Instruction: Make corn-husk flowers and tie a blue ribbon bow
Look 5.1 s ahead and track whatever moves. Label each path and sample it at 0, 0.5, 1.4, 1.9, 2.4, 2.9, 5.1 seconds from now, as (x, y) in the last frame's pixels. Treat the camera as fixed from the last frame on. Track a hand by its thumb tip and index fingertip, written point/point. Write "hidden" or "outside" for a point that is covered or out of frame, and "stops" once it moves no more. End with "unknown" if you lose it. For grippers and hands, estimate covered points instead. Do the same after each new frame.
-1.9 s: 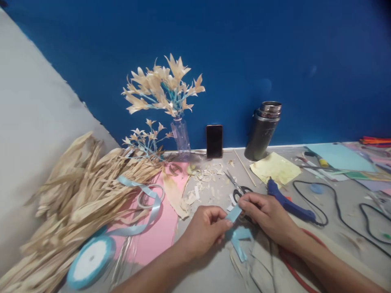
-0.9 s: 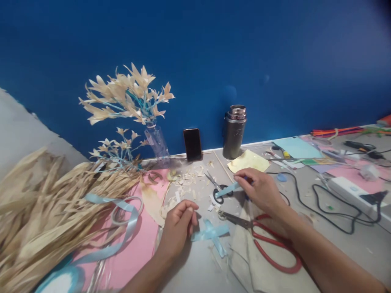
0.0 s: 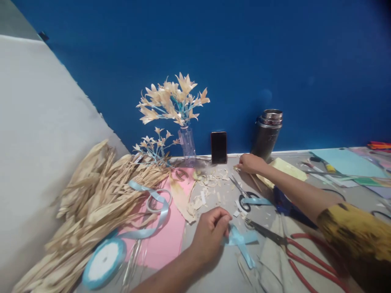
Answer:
small corn-husk flower: (237, 168) (241, 181) (224, 208) (223, 206) (233, 215) (247, 232) hidden
white tape roll: (159, 201) (159, 201) (159, 201) (159, 201) (159, 201) (159, 201) (128, 169)
left hand: (229, 217)/(232, 225) (226, 215)/(228, 222) (231, 218)/(226, 221) (232, 214)/(224, 219) (230, 220)/(230, 226) (240, 232)/(246, 228) (128, 173)/(132, 174)
right hand: (238, 166)/(239, 162) (243, 179)/(248, 187) (245, 208)/(250, 218) (249, 212)/(255, 222) (248, 214)/(254, 227) (248, 234)/(259, 244) unknown

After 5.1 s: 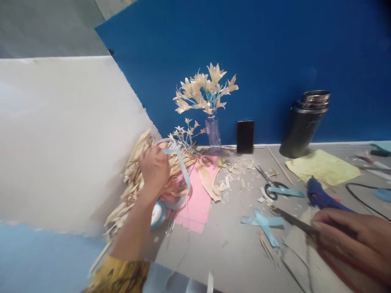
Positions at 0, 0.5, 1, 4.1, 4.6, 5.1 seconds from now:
white tape roll: (166, 150) (109, 105) (216, 170) (234, 225) (231, 225) (249, 245)
large red-handled scissors: (318, 236) (318, 236) hidden hidden hidden (333, 288)
strip of white tape: hidden hidden hidden (241, 195) (237, 195) (258, 211)
left hand: (167, 152)/(169, 154) (130, 121)/(130, 121) (215, 183)/(212, 165) (233, 205)/(227, 212) (228, 205)/(222, 211) (248, 224)/(242, 231)

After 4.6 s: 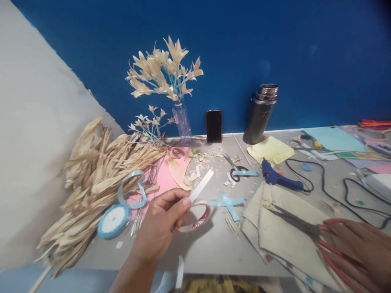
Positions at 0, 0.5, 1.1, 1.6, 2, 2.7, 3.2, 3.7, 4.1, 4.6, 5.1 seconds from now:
white tape roll: (194, 216) (209, 230) (210, 225) (205, 227) (190, 220) (172, 211) (167, 212) stops
large red-handled scissors: hidden (274, 242) (252, 236) (243, 235) (261, 214) (257, 224) (272, 230) (320, 223) (315, 221) stops
strip of white tape: (202, 186) (221, 197) (222, 198) (214, 200) (238, 178) (228, 196) (230, 197) (233, 199) (236, 200) (233, 214) (230, 215)
left hand: (192, 197)/(188, 204) (210, 211)/(207, 218) (212, 212)/(211, 219) (206, 218)/(206, 228) (169, 194)/(172, 188) (179, 199)/(179, 196) (208, 190)/(207, 196) (225, 210)/(237, 199) (223, 219)/(240, 207) (227, 213)/(226, 215) (224, 213)/(222, 224)

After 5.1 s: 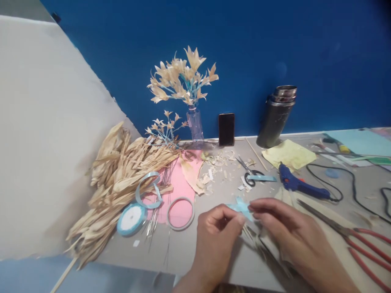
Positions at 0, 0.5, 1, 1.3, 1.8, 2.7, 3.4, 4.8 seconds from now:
strip of white tape: (249, 220) (249, 221) (245, 230) (247, 234) (251, 235) (253, 246) (259, 262) (254, 253)
left hand: (242, 217)/(241, 229) (244, 225)/(243, 224) (246, 227)/(245, 233) (249, 231)/(245, 237) (253, 227)/(249, 225) (263, 253)/(248, 224) (262, 273)/(263, 235) (268, 268)/(253, 229)
right hand: (262, 214)/(252, 212) (253, 213)/(252, 227) (249, 225)/(250, 238) (249, 227)/(251, 240) (248, 221)/(256, 229) (253, 234)/(256, 250) (262, 257)/(267, 272) (258, 252)/(264, 263)

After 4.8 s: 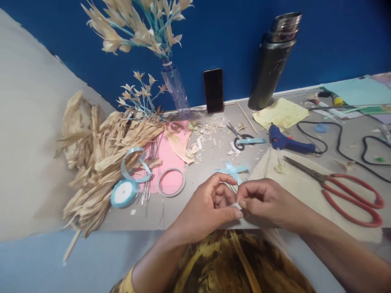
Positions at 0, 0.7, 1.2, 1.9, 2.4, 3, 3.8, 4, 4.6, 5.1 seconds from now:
strip of white tape: (237, 206) (239, 207) (240, 211) (240, 213) (239, 209) (234, 201) (231, 199) stops
left hand: (248, 216)/(237, 187) (241, 208)/(237, 187) (244, 210)/(241, 191) (245, 215)/(241, 192) (244, 214)/(235, 184) (228, 202)/(231, 211) (227, 198)/(230, 208) stops
right hand: (241, 205)/(246, 212) (240, 202)/(241, 210) (243, 210)/(246, 216) (242, 211)/(246, 217) (240, 208)/(244, 213) (238, 195)/(238, 206) (236, 196)/(232, 203) stops

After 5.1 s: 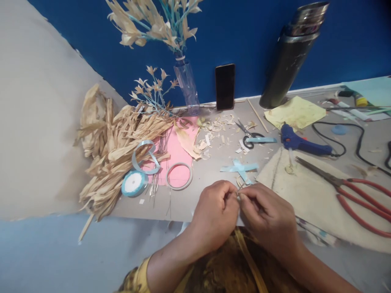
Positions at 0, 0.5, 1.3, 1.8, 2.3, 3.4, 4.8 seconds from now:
strip of white tape: (238, 195) (239, 196) (242, 197) (250, 210) (251, 207) (233, 199) (239, 199)
left hand: (235, 195)/(237, 205) (235, 197)/(237, 207) (234, 191)/(238, 200) (256, 212)/(246, 198) (252, 213)/(253, 210) (231, 199)/(235, 205) (241, 205)/(241, 211)
right hand: (244, 193)/(239, 202) (242, 194)/(239, 204) (246, 193)/(249, 201) (248, 200)/(254, 210) (255, 200)/(259, 209) (237, 201)/(236, 214) (246, 201)/(233, 203)

